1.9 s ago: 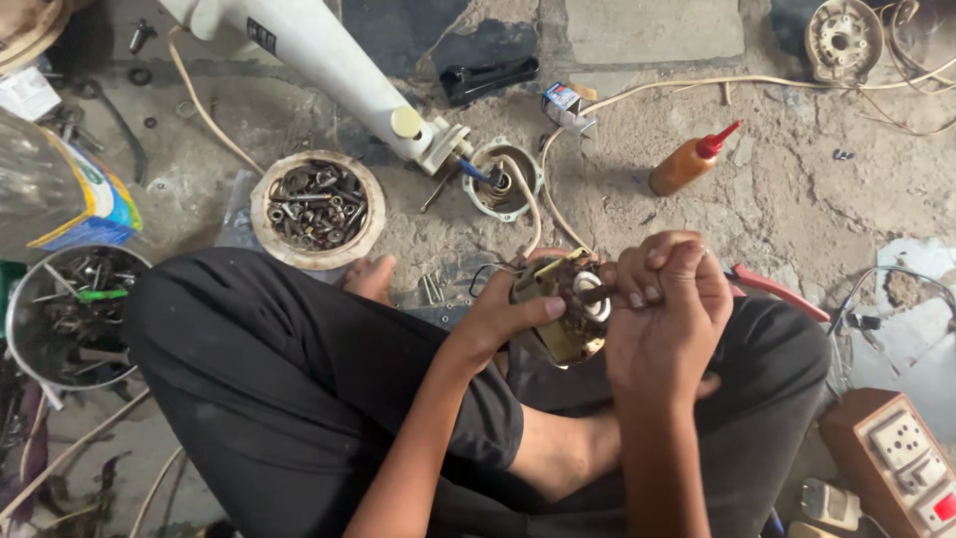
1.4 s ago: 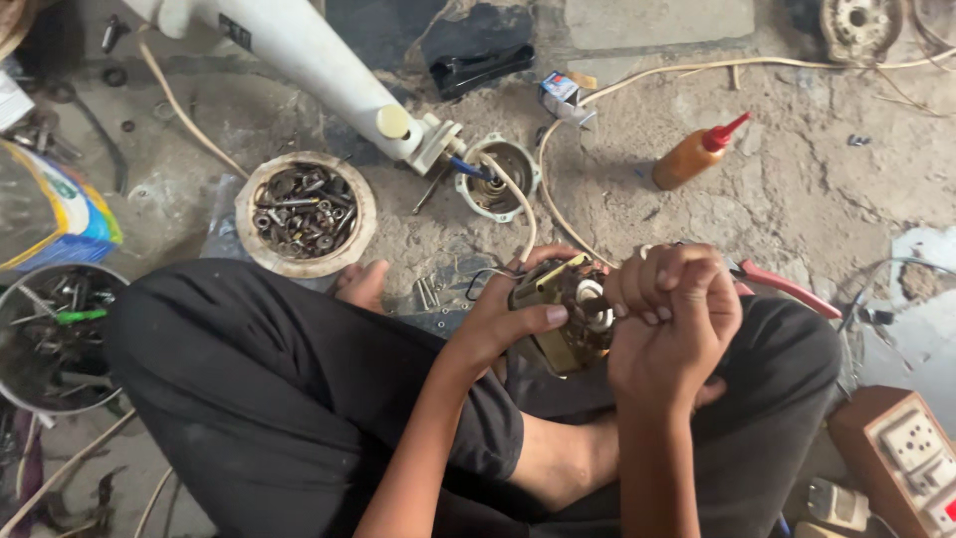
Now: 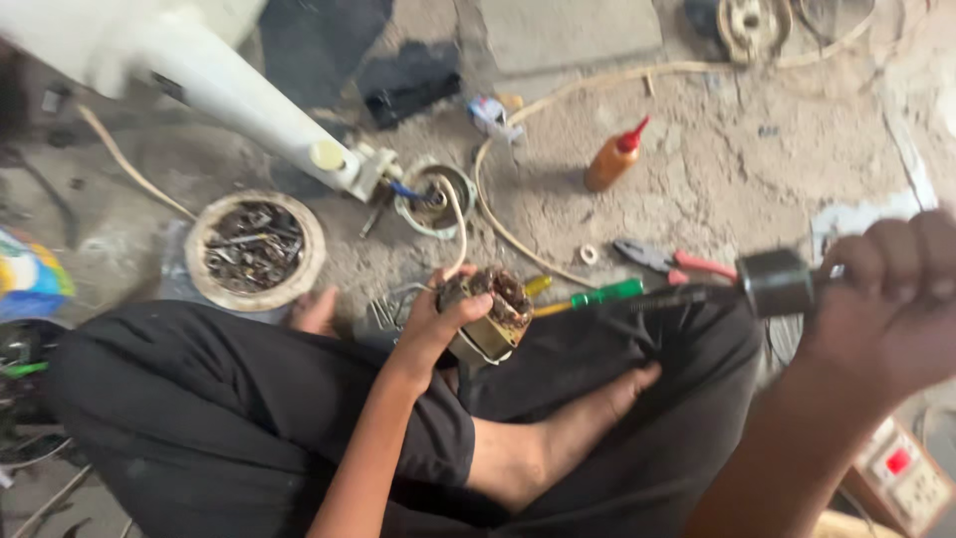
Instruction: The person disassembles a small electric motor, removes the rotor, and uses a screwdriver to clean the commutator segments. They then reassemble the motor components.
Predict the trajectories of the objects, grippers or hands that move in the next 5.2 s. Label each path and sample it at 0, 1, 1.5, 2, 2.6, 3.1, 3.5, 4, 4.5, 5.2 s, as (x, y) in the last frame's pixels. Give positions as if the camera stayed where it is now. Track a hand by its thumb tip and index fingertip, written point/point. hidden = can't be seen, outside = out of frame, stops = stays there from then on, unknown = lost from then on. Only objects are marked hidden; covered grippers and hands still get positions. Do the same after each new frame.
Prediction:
motor stator with copper windings and end cover: (488, 314) (527, 171) (546, 152) stops
cylindrical metal rotor with shaft: (775, 282) (649, 278) (631, 272) (614, 274) (634, 277) (630, 290) (624, 286) (625, 281) (616, 286) (618, 302)
small dark washers: hidden hidden hidden hidden (554, 307) (543, 233) (584, 231) stops
left hand: (480, 303)/(474, 276) (536, 151)/(484, 161) (561, 242)/(534, 219) (604, 309)/(603, 277) (555, 315)/(551, 296) (544, 244)/(547, 223) (596, 283)/(579, 253) (610, 311)/(587, 305) (507, 267)/(506, 262) (607, 323)/(595, 316)
right hand: outside (784, 271)/(754, 276) (761, 244)/(730, 253) (726, 233)/(711, 248) (752, 253)/(735, 265) (748, 264)/(730, 274) (742, 259)/(723, 269) (733, 255)/(718, 264) (734, 256)/(711, 266) (716, 263)/(696, 275)

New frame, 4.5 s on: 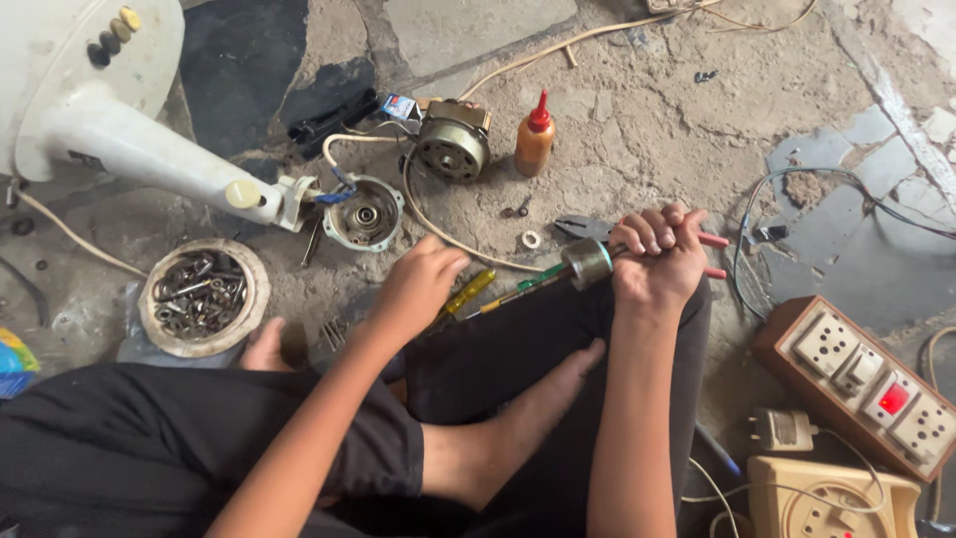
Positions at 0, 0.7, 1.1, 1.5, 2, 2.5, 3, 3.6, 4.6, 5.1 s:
cylindrical metal rotor with shaft: (586, 262) (576, 278) (585, 266) (596, 282) (585, 280) (584, 282) (561, 289) (375, 296) (372, 294) (383, 299)
yellow-handled screwdriver: (463, 296) (463, 296) (463, 296) (463, 296) (463, 296) (463, 296) (463, 296) (463, 296) (388, 361) (399, 351)
thin dark washer: hidden hidden (495, 288) (499, 222) (498, 217) (488, 208) (506, 201) stops
left hand: (462, 263)/(464, 258) (557, 301)/(543, 297) (496, 282)/(501, 288) (500, 218)/(502, 223) (496, 212)/(499, 212) (464, 211)/(484, 197) (548, 257)/(555, 263) (362, 259)/(386, 273) (356, 264)/(375, 272) (377, 270)/(388, 277)
right hand: (708, 206)/(679, 221) (688, 217)/(662, 235) (700, 209)/(674, 225) (721, 221)/(684, 236) (713, 220)/(674, 235) (710, 222)/(672, 237) (624, 194)/(615, 208) (696, 272)/(692, 257) (412, 363)/(386, 326) (414, 350)/(390, 325)

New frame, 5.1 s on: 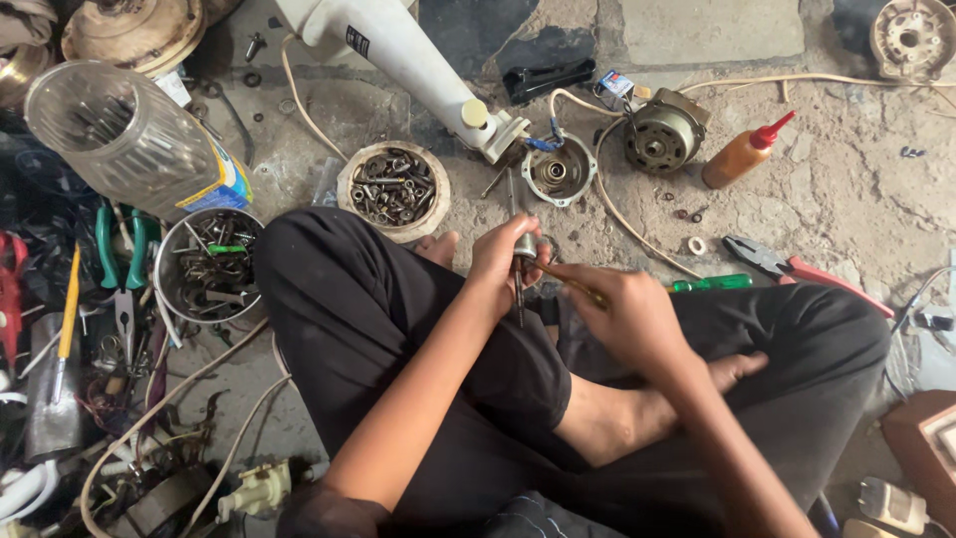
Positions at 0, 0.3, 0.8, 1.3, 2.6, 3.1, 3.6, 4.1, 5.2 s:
cylindrical metal rotor with shaft: (524, 248) (526, 252) (529, 253) (528, 248) (542, 263) (541, 257) (548, 262) (561, 256) (572, 278)
yellow-handled screwdriver: (578, 287) (586, 277) (597, 292) (585, 303) (613, 288) (591, 329) (594, 339) (606, 336) (613, 328)
left hand: (531, 220)/(534, 231) (532, 224)/(538, 235) (533, 222)/(539, 234) (527, 219)/(540, 232) (552, 236)/(558, 252) (549, 227)/(558, 243) (561, 229)/(567, 243) (536, 210)/(583, 226) (595, 248)/(593, 263)
right hand: (568, 296)/(553, 267) (577, 290)/(554, 266) (590, 303)/(580, 278) (570, 303)/(564, 277) (604, 301)/(583, 279) (583, 334)/(576, 306) (591, 350)/(584, 312) (598, 347)/(597, 311) (608, 334)/(607, 311)

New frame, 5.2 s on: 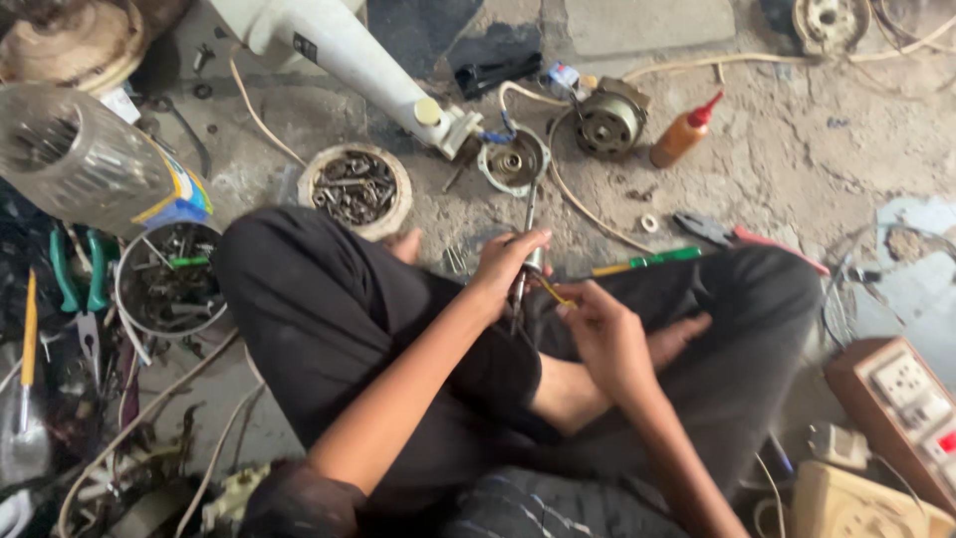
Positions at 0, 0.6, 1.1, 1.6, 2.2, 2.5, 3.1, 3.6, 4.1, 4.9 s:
cylindrical metal rotor with shaft: (527, 263) (591, 330) (588, 329) (588, 332) (591, 334) (593, 336) (594, 337) (589, 345) (572, 337) (554, 316)
yellow-handled screwdriver: (565, 302) (638, 364) (635, 357) (629, 345) (640, 365) (644, 363) (647, 341) (625, 348) (631, 376) (650, 349)
left hand: (546, 232)/(546, 247) (598, 307)/(604, 316) (597, 307)/(604, 316) (599, 311)/(604, 321) (598, 310)/(607, 321) (599, 310)/(608, 321) (603, 312)/(611, 324) (599, 318)/(608, 334) (577, 313)/(584, 316) (554, 287)/(565, 300)
right hand: (563, 311)/(561, 289) (639, 377)/(634, 361) (637, 374)/(629, 358) (637, 355)/(618, 342) (636, 375)/(627, 359) (633, 374)/(627, 361) (643, 359)/(620, 344) (638, 352)/(619, 349) (630, 396)/(611, 348) (559, 421)/(552, 330)

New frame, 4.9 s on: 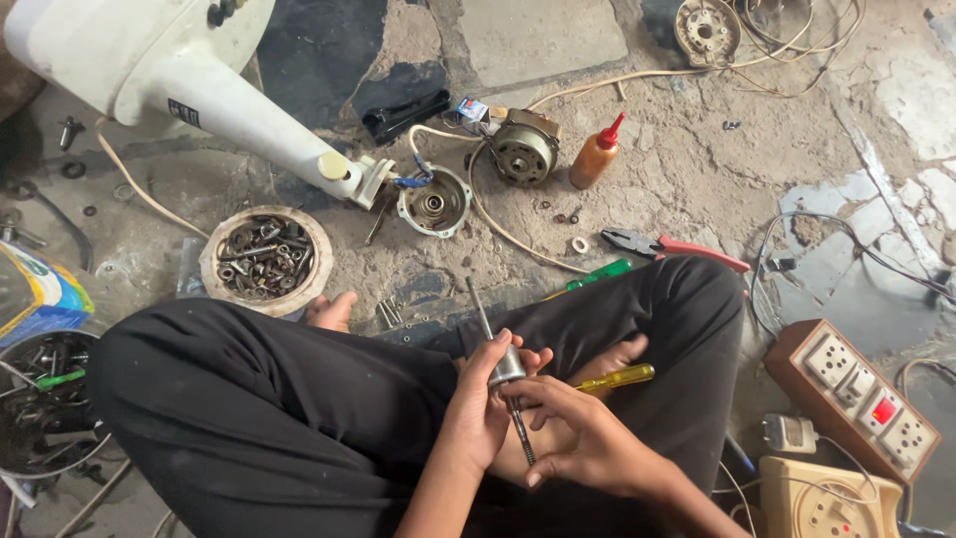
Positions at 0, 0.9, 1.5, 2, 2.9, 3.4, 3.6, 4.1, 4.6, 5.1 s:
cylindrical metal rotor with shaft: (503, 366) (412, 288) (432, 325) (511, 370) (547, 419) (541, 412) (542, 414) stops
yellow-handled screwdriver: (609, 380) (609, 380) (574, 403) (602, 391) (597, 390) (591, 377) (593, 378) (590, 393) (595, 400) (586, 395)
small brown spacer sleeve: (515, 403) (572, 210) (542, 240) stops
left hand: (499, 337)/(513, 346) (361, 253)/(422, 267) (395, 281)/(446, 281) (466, 315)/(526, 350) (515, 363)/(564, 401) (510, 360)/(560, 397) (510, 361)/(562, 398) (518, 365)/(562, 402) (512, 362)/(560, 400) (519, 369)/(559, 405)
right hand: (525, 487)/(503, 388) (575, 220)/(573, 210) (584, 412)/(572, 381) (616, 411)/(593, 371) (604, 395)/(571, 395) (589, 390)/(561, 382) (589, 392)/(559, 384) (590, 405)/(577, 395) (591, 412)/(578, 400) (583, 401)/(563, 394)

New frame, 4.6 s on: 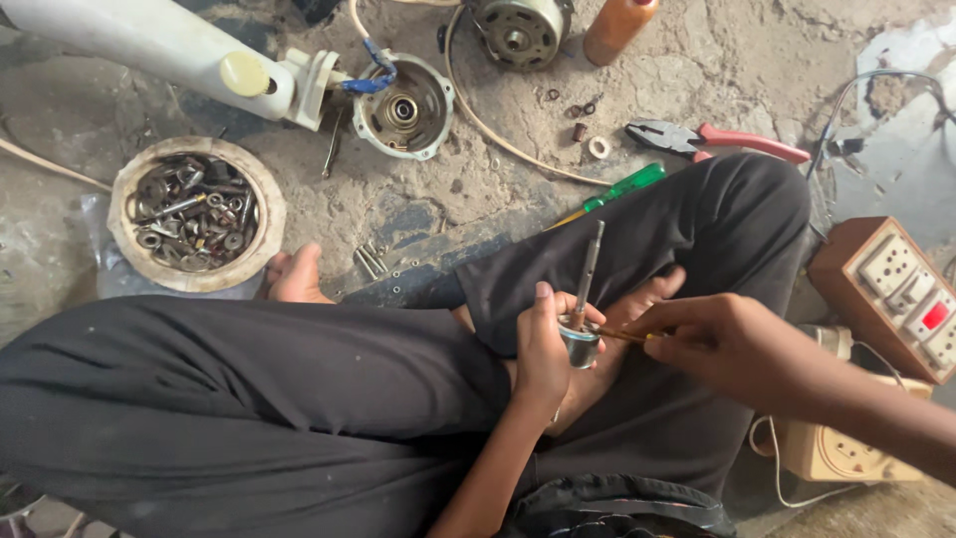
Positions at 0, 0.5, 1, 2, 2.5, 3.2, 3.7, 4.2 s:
cylindrical metal rotor with shaft: (577, 342) (576, 345) (589, 365) (585, 349) (586, 350) (586, 351) (590, 379) (560, 396)
yellow-handled screwdriver: (651, 338) (639, 332) (646, 358) (657, 342) (645, 339) (632, 364) (625, 400) (612, 469)
left hand: (539, 284)/(596, 321) (547, 289)/(595, 327) (570, 309)/(604, 341) (555, 293)/(604, 325) (558, 295)/(601, 327) (553, 308)/(591, 287) (676, 503)/(633, 275) (586, 397)/(620, 301)
right hand: (645, 351)/(624, 330) (635, 337)/(606, 324) (662, 372)/(642, 356) (662, 353)/(656, 340) (654, 353)/(630, 335) (629, 380)/(634, 337) (632, 392)/(619, 346) (788, 389)/(578, 402)

